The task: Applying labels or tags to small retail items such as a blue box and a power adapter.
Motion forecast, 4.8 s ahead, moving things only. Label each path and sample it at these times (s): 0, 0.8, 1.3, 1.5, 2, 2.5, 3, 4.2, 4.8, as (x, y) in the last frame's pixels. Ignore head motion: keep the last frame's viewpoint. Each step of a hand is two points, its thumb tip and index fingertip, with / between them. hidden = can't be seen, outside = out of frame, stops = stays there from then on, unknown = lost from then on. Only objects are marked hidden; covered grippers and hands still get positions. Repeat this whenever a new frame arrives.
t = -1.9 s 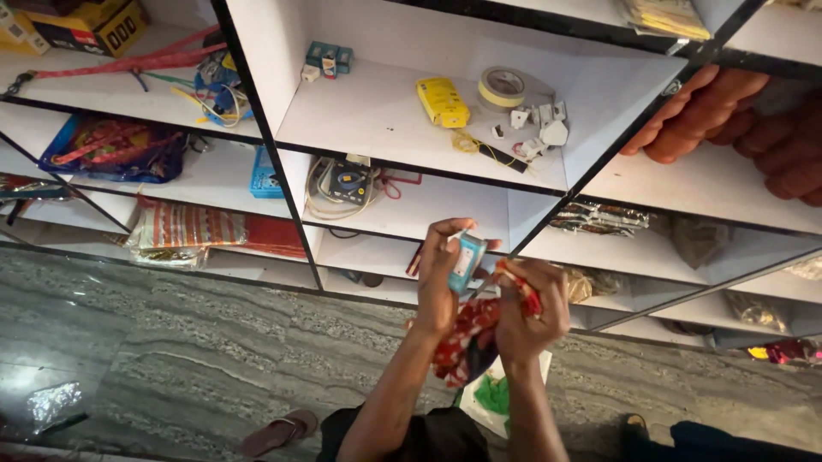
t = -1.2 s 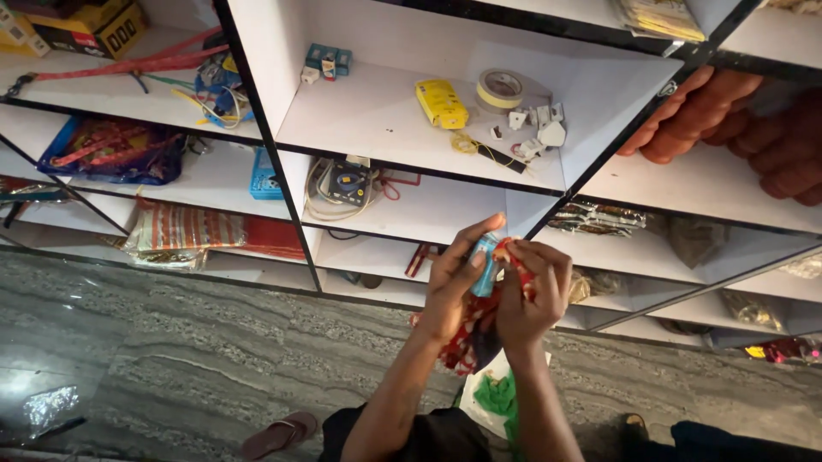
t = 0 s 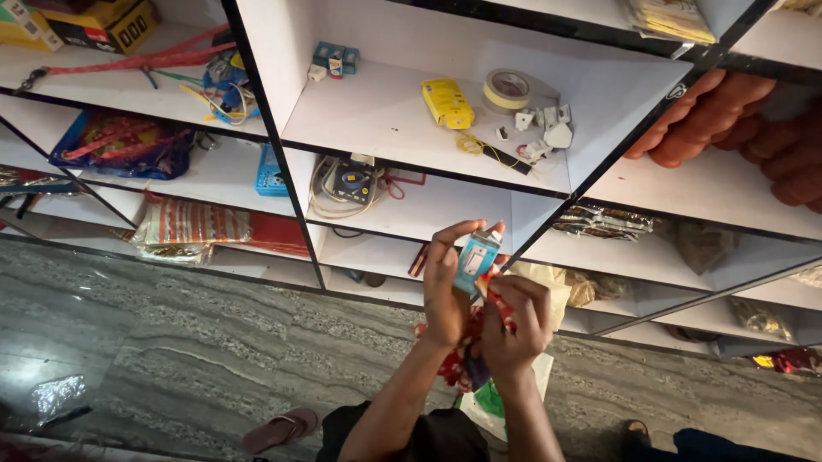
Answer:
small blue box: (477, 262) (487, 249) (479, 266) (493, 275) (486, 262) (490, 273) (494, 271) (487, 257) (485, 258)
red patterned cloth: (470, 344) (467, 334) (489, 341) (496, 343) (494, 350) (482, 341) (482, 337) (482, 341) (470, 345)
left hand: (451, 253)/(471, 227) (470, 253)/(473, 216) (491, 282)/(475, 229) (505, 285)/(481, 230) (491, 273)/(486, 231) (475, 270)/(498, 233) (493, 269)/(497, 232) (483, 261)/(468, 239) (451, 252)/(484, 230)
right hand: (492, 292)/(496, 283) (490, 274)/(488, 275) (558, 279)/(555, 276) (543, 266)/(539, 264) (531, 290)/(528, 291) (523, 279)/(524, 270) (534, 263)/(534, 261) (533, 282)/(533, 280) (492, 299)/(487, 289)

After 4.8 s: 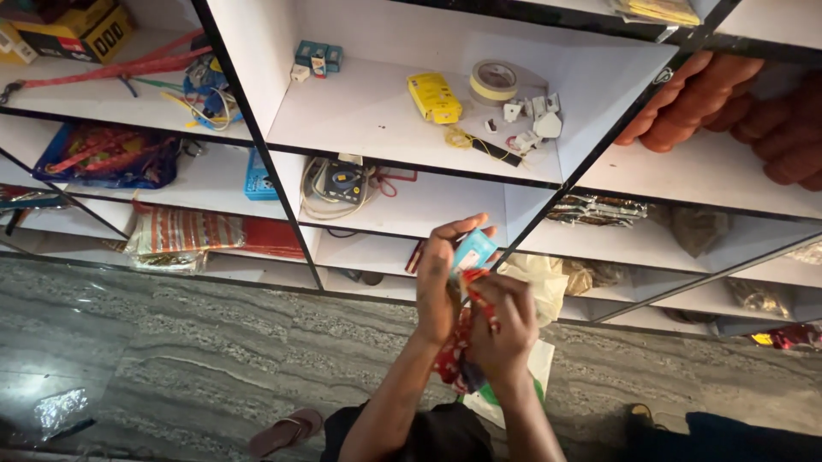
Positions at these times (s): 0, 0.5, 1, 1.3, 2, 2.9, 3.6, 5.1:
small blue box: (473, 254) (462, 263) (455, 267) (460, 264) (464, 279) (463, 266) (463, 283) (477, 260)
left hand: (438, 250)/(471, 226) (409, 258)/(464, 242) (411, 262)/(462, 242) (413, 258)/(464, 247) (455, 248)/(462, 260) (446, 244)/(467, 230) (450, 248)/(472, 254) (467, 253)/(486, 228)
right hand: (483, 294)/(478, 285) (464, 295)/(461, 290) (474, 269)/(472, 265) (466, 296)/(460, 285) (495, 275)/(499, 263) (489, 306)/(491, 292) (486, 284)/(487, 282) (484, 303)/(470, 299)

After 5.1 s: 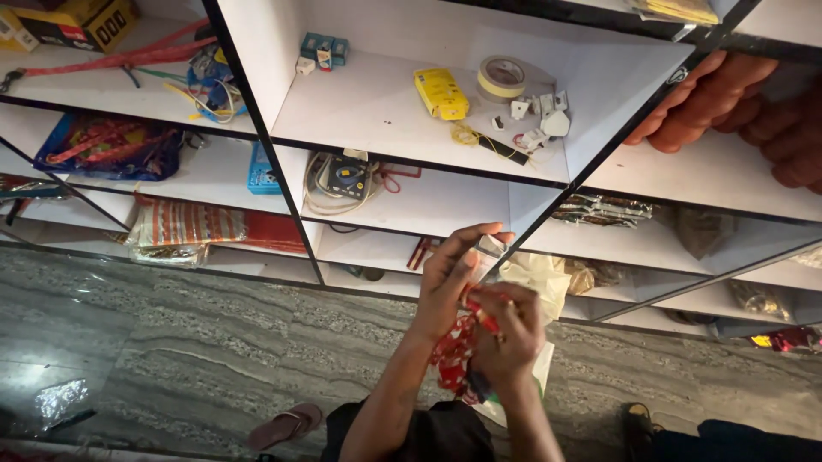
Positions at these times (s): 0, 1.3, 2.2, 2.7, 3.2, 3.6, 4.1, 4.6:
small blue box: (483, 258) (460, 262) (461, 264) (470, 258) (465, 271) (459, 262) (468, 260) (464, 266)
red patterned cloth: (462, 344) (460, 331) (479, 334) (476, 346) (479, 341) (460, 346) (456, 334) (453, 342)
left hand: (474, 251)/(493, 226) (451, 246)/(457, 214) (490, 282)/(466, 229) (474, 263)/(485, 243) (479, 279)/(470, 231) (449, 255)/(468, 234) (444, 251)/(481, 242) (442, 246)/(474, 231)
right hand: (489, 301)/(475, 297) (485, 283)/(483, 280) (531, 265)/(533, 261) (520, 266)/(521, 259) (512, 273)/(517, 266) (488, 297)/(481, 297) (473, 300)/(460, 298) (472, 302)/(464, 298)

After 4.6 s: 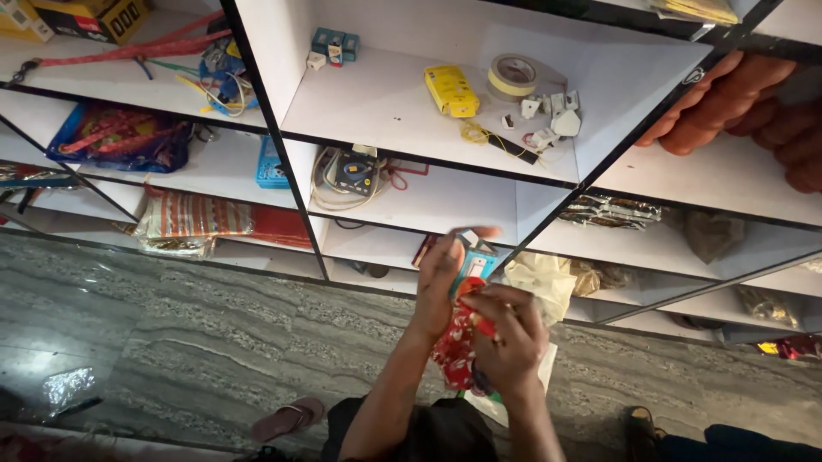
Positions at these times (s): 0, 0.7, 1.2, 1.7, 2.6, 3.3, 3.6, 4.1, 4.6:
small blue box: (473, 266) (478, 276) (479, 287) (475, 277) (477, 266) (481, 278) (473, 264) (463, 263) (472, 267)
red patterned cloth: (459, 341) (473, 342) (475, 342) (473, 342) (470, 329) (472, 341) (461, 337) (456, 357) (470, 317)
left hand: (452, 245)/(483, 231) (476, 252)/(496, 249) (478, 249)/(493, 257) (470, 242)/(492, 248) (467, 247)/(483, 235) (466, 244)/(489, 250) (450, 234)/(475, 242) (457, 243)/(462, 238) (443, 246)/(473, 249)
right hand: (479, 302)/(471, 298) (506, 276)/(509, 278) (530, 271)/(526, 272) (518, 265)/(516, 262) (508, 284)/(492, 274) (511, 270)/(505, 264) (478, 296)/(469, 289) (485, 296)/(477, 292) (484, 278)/(474, 272)

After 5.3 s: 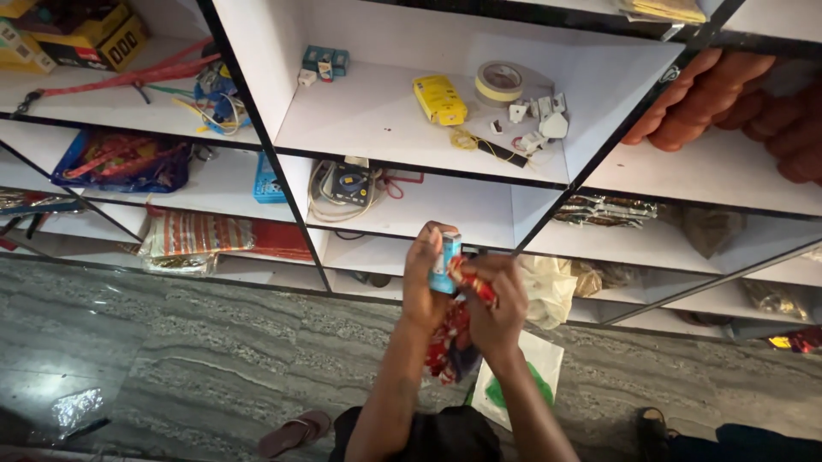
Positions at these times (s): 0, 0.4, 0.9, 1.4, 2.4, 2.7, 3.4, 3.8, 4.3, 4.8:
small blue box: (446, 263) (449, 266) (449, 270) (445, 257) (471, 266) (480, 263) (465, 270) (453, 282) (457, 275) (470, 270)
red patterned cloth: (453, 334) (459, 319) (449, 336) (479, 325) (475, 336) (468, 340) (476, 337) (469, 346) (468, 339) (468, 334)
left hand: (431, 241)/(444, 231) (432, 233)/(453, 236) (436, 234)/(452, 243) (432, 234)/(443, 222) (454, 244)/(473, 235) (472, 254)/(490, 238) (451, 256)/(458, 244) (447, 263)/(450, 249) (433, 255)/(456, 247) (460, 244)/(472, 224)
right hand: (461, 276)/(465, 272) (465, 272)/(467, 270) (464, 276)/(459, 276) (519, 268)/(524, 267) (506, 286)/(501, 281) (485, 294)/(485, 290) (524, 271)/(523, 269) (500, 272)/(497, 269) (489, 290)/(485, 290) (502, 268)/(498, 266)

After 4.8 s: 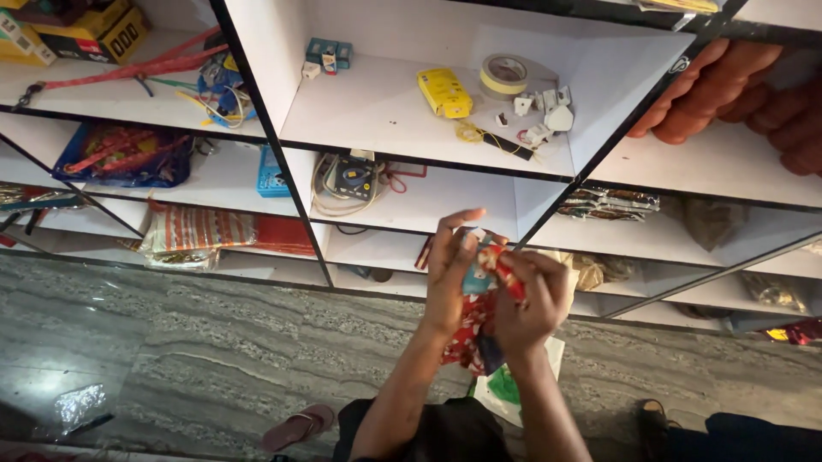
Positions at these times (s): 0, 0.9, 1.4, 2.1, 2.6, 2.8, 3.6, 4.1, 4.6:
small blue box: (479, 263) (482, 271) (479, 270) (472, 270) (476, 275) (475, 269) (461, 259) (454, 265) (451, 256)
red patterned cloth: (475, 327) (471, 336) (475, 323) (466, 347) (470, 343) (459, 340) (454, 332) (447, 347) (454, 333)
left hand: (469, 237)/(481, 216) (472, 249)/(486, 246) (446, 250)/(482, 248) (424, 247)/(470, 240) (442, 253)/(484, 249) (439, 254)/(476, 249) (413, 243)/(460, 236) (404, 244)/(453, 242) (456, 241)/(453, 233)
right hand: (509, 262)/(506, 259) (509, 280)/(503, 268) (501, 282)/(491, 275) (501, 282)/(494, 275) (503, 282)/(502, 273) (481, 300)/(470, 294) (475, 301)/(464, 288) (471, 297)/(461, 288) (474, 272)/(475, 272)

